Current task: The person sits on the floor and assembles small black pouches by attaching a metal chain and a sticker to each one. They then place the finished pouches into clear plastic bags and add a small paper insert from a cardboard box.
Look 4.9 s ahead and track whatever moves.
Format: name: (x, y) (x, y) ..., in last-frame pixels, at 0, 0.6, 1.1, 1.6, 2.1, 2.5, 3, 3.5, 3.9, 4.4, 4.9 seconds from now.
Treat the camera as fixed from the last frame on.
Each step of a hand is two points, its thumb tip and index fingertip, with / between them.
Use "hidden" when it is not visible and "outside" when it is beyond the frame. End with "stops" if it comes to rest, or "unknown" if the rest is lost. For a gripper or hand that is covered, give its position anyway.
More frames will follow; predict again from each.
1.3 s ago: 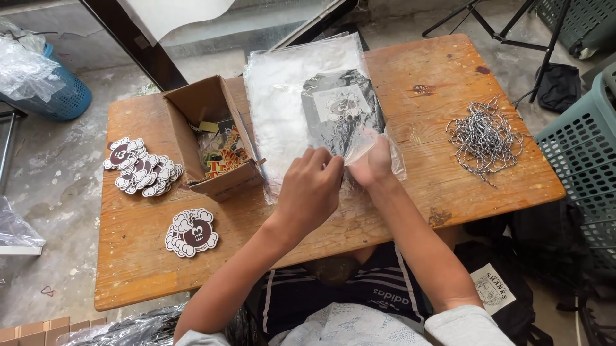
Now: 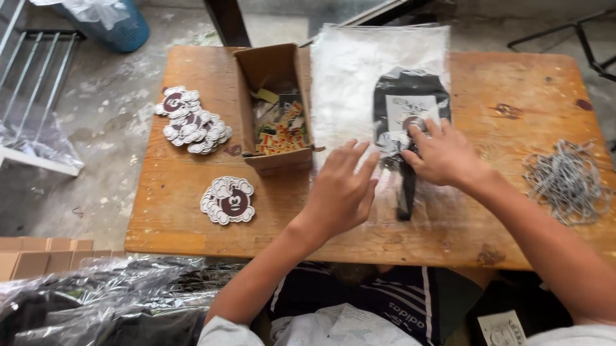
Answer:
black pouch with white label: (411, 120) (414, 111) (414, 111) (414, 111) (414, 111) (414, 111) (414, 111) (414, 111) (414, 111) (424, 136) (420, 144)
clear plastic bag: (390, 120) (376, 112) (376, 112) (376, 112) (401, 114) (418, 111) (395, 110) (406, 110) (401, 111) (407, 109) (401, 114)
small square paper insert: hidden hidden hidden (334, 111) (438, 226) (427, 156) hidden hidden hidden hidden hidden
left hand: (373, 182)/(378, 152) (315, 195)/(303, 168) (311, 197)/(301, 169) (313, 178)/(297, 140) (374, 200)/(384, 187) (421, 183)/(423, 178) (413, 182)/(414, 177) (337, 200)/(360, 191) (332, 186)/(344, 180) (353, 194)/(353, 189) (345, 168)/(342, 148)
right hand: (399, 153)/(410, 127) (270, 105)/(272, 104) (280, 117)/(285, 113) (344, 105)/(345, 101) (459, 260)/(448, 231) (411, 192)/(412, 169) (392, 125)/(403, 112) (443, 217)/(444, 211) (460, 189)/(451, 186) (489, 193)/(485, 198) (475, 167)/(475, 167)

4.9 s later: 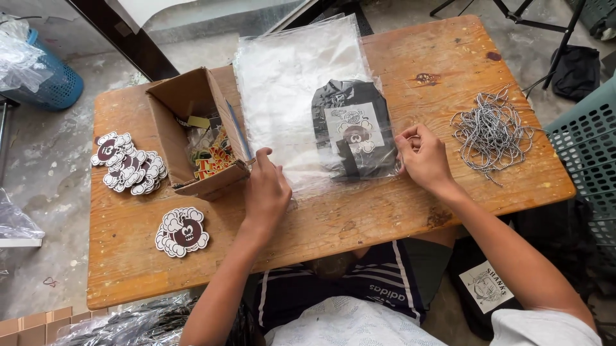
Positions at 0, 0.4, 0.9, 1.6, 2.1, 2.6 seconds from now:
black pouch with white label: (353, 129) (356, 129) (355, 119) (257, 265) outside outside
clear plastic bag: (318, 108) (319, 108) (319, 110) (207, 268) outside outside
left hand: (280, 171)/(272, 154) (325, 189)/(341, 164) (335, 161)/(347, 136) (166, 338)/(132, 335) outside outside
right hand: (399, 139)/(400, 139) (402, 139)/(406, 135) (350, 156)/(347, 136) (280, 244)/(251, 236) outside outside

